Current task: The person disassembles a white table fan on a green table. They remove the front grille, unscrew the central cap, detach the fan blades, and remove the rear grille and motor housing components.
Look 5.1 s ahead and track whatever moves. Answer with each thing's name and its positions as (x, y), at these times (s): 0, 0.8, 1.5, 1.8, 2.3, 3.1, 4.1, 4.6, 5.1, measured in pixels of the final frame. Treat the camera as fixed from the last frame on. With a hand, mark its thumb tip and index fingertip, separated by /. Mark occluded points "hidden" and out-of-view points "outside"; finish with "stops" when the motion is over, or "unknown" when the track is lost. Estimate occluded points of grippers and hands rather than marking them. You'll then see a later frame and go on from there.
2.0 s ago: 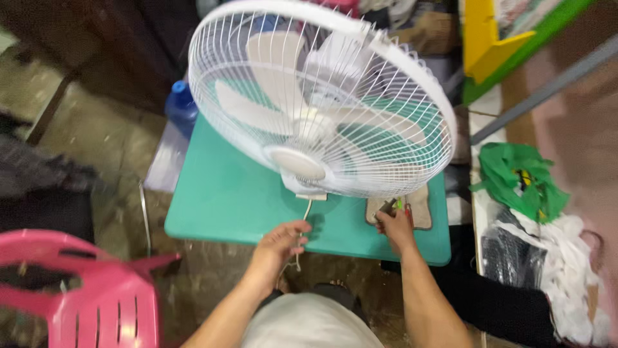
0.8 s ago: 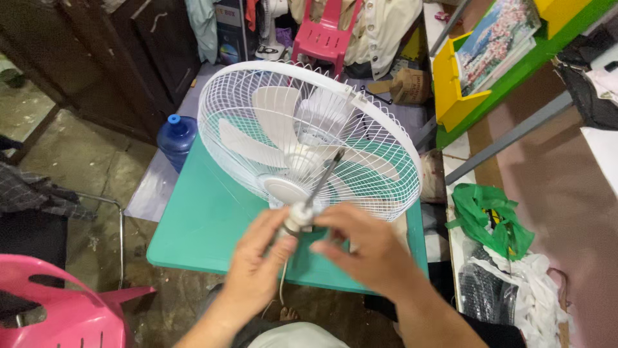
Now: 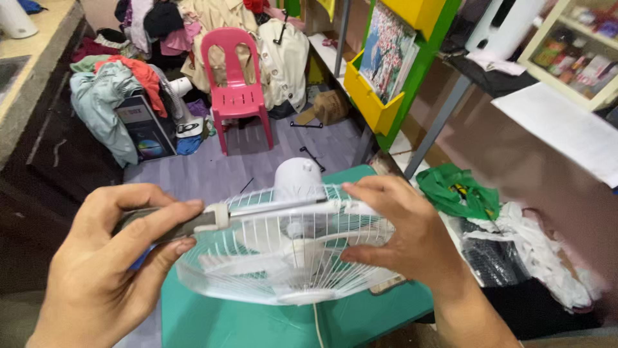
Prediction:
gray-handled screwdriver: (217, 216) (224, 218) (235, 216) (231, 219) (221, 218) (226, 215) (219, 204) (224, 201) (225, 205)
left hand: (190, 245)/(190, 209) (190, 243)/(193, 201) (199, 243)/(199, 209) (184, 244)/(181, 204) (152, 225)/(138, 198) (169, 241)/(129, 194) (150, 211)/(122, 171) (164, 226)/(135, 176) (163, 228)/(142, 189)
right hand: (341, 263)/(346, 188) (342, 254)/(336, 184) (346, 257)/(335, 182) (347, 259)/(337, 187) (342, 259)/(333, 182) (340, 258)/(333, 182) (337, 253)/(328, 175) stops

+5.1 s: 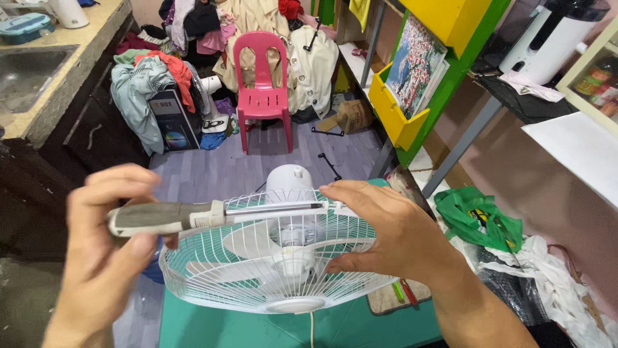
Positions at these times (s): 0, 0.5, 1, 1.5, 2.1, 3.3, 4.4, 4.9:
gray-handled screwdriver: (216, 214) (213, 207) (212, 211) (216, 212) (198, 197) (160, 208) (196, 213) (199, 228)
white table fan: (294, 242) (292, 240) (292, 240) (292, 240) (289, 240) (274, 229) (298, 248) (296, 251)
white wire front grille: (292, 290) (289, 288) (291, 289) (291, 288) (287, 287) (276, 276) (292, 299) (296, 300)
white plastic rim ring: (285, 213) (284, 212) (284, 211) (285, 211) (282, 204) (273, 187) (306, 208) (308, 220)
left hand: (149, 235)/(131, 194) (143, 201)/(145, 179) (138, 212)/(134, 171) (170, 236)/(129, 167) (118, 184)/(128, 180) (204, 215)/(203, 195) (241, 218)/(240, 198) (239, 232)/(238, 215)
right hand: (328, 273)/(325, 187) (330, 272)/(335, 196) (328, 270)/(335, 197) (328, 266)/(334, 195) (327, 258)/(329, 191) (366, 205)/(367, 191) (421, 262)/(417, 232) (414, 252)/(418, 228)

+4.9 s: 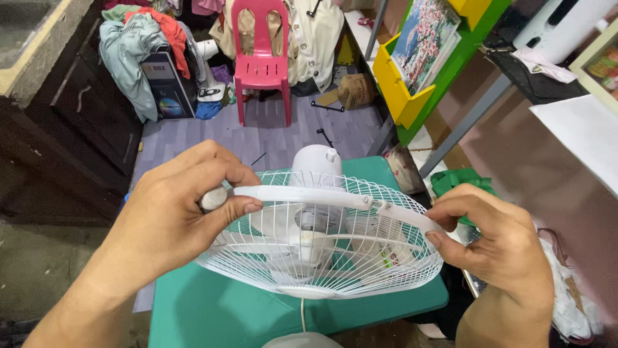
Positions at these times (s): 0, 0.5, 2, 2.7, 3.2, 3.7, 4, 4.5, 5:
gray-handled screwdriver: (213, 199) (213, 207) (230, 183) (233, 181) (229, 175) (231, 170) (233, 170) stops
white table fan: (311, 227) (310, 225) (314, 212) (316, 214) (318, 211) (317, 208) stops
white wire front grille: (309, 276) (310, 275) (258, 294) (255, 292) (298, 290) (316, 303) (320, 305) stops
white plastic rim ring: (323, 196) (320, 196) (266, 318) (262, 284) (305, 261) (316, 269) (319, 272) stops
left hand: (255, 206)/(253, 187) (255, 211)/(248, 190) (262, 176)/(257, 165) (266, 174)/(261, 163) (266, 174)/(259, 154) (265, 169)/(260, 152) (268, 168)/(262, 152) (276, 166)/(265, 152) (273, 165)/(263, 145)
right hand: (427, 233)/(434, 210) (392, 247)/(404, 193) (376, 251)/(394, 228) (304, 322)/(305, 314) (360, 307)/(359, 299) (398, 303)/(388, 304) (405, 300)/(394, 305) (407, 301)/(396, 304) (415, 298)/(405, 303)

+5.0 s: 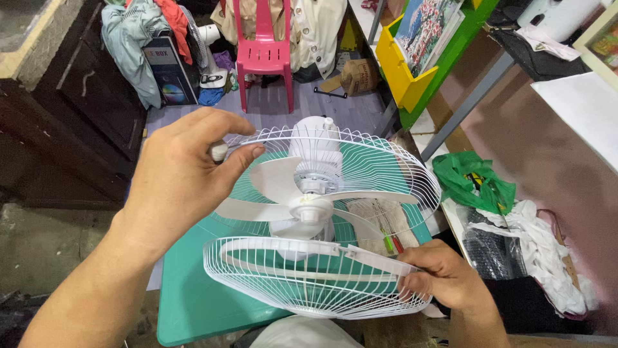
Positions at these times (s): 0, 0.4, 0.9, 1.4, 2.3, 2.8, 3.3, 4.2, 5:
gray-handled screwdriver: (219, 151) (147, 173) (157, 247) (174, 288) (108, 340) outside outside hidden outside
white wire front grille: (313, 290) (312, 290) (313, 301) (323, 333) outside outside outside outside outside
white plastic rim ring: (314, 259) (316, 253) (315, 258) (327, 268) (267, 299) (233, 288) (212, 298) (208, 287) (225, 251)
left hand: (258, 149)/(248, 129) (206, 172)/(207, 147) (191, 252)/(212, 225) (203, 308)/(202, 310) outside outside outside outside outside
right hand: (410, 282)/(400, 287) (437, 266)/(420, 273) (451, 263)/(431, 265) (452, 269)/(437, 265) (381, 311)/(369, 301) (304, 275)/(294, 271) (267, 267)/(259, 266) (277, 268)/(277, 269) (287, 271)/(288, 273)

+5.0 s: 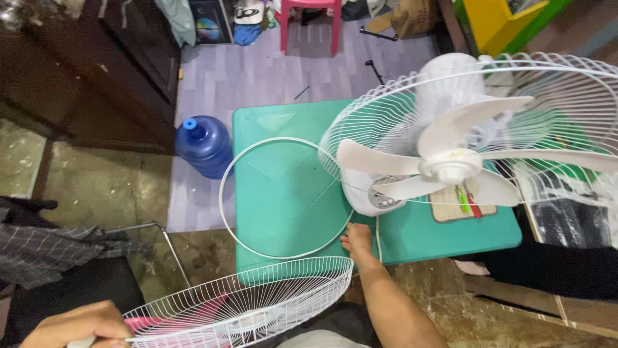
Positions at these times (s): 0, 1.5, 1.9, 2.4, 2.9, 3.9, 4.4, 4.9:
gray-handled screwdriver: (81, 342) (161, 301) (159, 297) (160, 297) (162, 275) (84, 339) (135, 297) (198, 258)
white table fan: (447, 153) (424, 148) (421, 146) (427, 149) (426, 148) (438, 143) stops
white wire front grille: (246, 311) (303, 265) (298, 262) (297, 264) (294, 255) (228, 257) (260, 247) (276, 197)
left hand: (122, 347)/(126, 340) (193, 301)/(194, 301) (193, 297)/(190, 295) (195, 297)/(192, 295) (192, 282)/(193, 276) (115, 327)/(119, 319) (169, 288)/(174, 276) (200, 210)/(198, 203)
right hand: (349, 223)/(347, 225) (401, 184)/(388, 184) (401, 184)/(389, 186) (399, 198)/(383, 205) (396, 196)/(380, 202) (390, 206)/(383, 218) (332, 214)/(322, 207) (342, 212)/(348, 193)

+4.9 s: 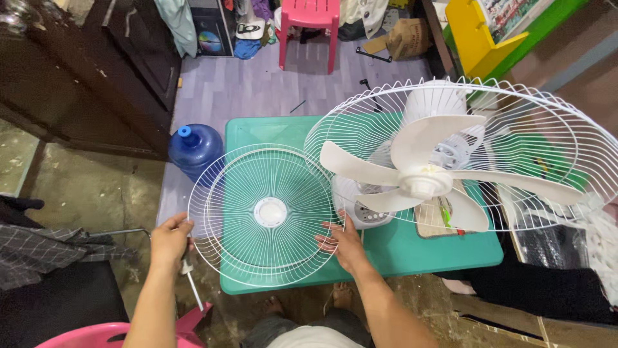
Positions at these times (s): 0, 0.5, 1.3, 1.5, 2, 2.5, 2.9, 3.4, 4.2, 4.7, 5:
gray-handled screwdriver: (186, 271) (201, 257) (205, 260) (206, 262) (212, 265) (325, 276) (343, 258) (346, 256) (356, 251) (351, 247) (353, 246)
white table fan: (425, 169) (425, 169) (425, 169) (425, 169) (425, 169) (414, 170) (406, 169) (406, 172) (437, 167) (429, 165) (431, 165)
white wire front grille: (268, 213) (268, 208) (268, 209) (268, 208) (279, 207) (302, 197) stops
left hand: (192, 222)/(190, 215) (198, 222)/(197, 215) (201, 227)/(199, 219) (203, 227)/(198, 220) (207, 221)/(199, 217) (345, 230)/(332, 231) (344, 216)/(329, 213) (342, 211)/(337, 213) (361, 212)/(345, 208) (354, 206)/(341, 205) (358, 205)/(344, 205)
right hand: (333, 230)/(341, 211) (330, 228)/(336, 213) (327, 228)/(331, 221) (333, 226)/(332, 225) (399, 224)/(396, 231) (394, 191)/(393, 193) (392, 194)/(391, 195) (395, 195)/(393, 193) (397, 197)/(394, 194) stops

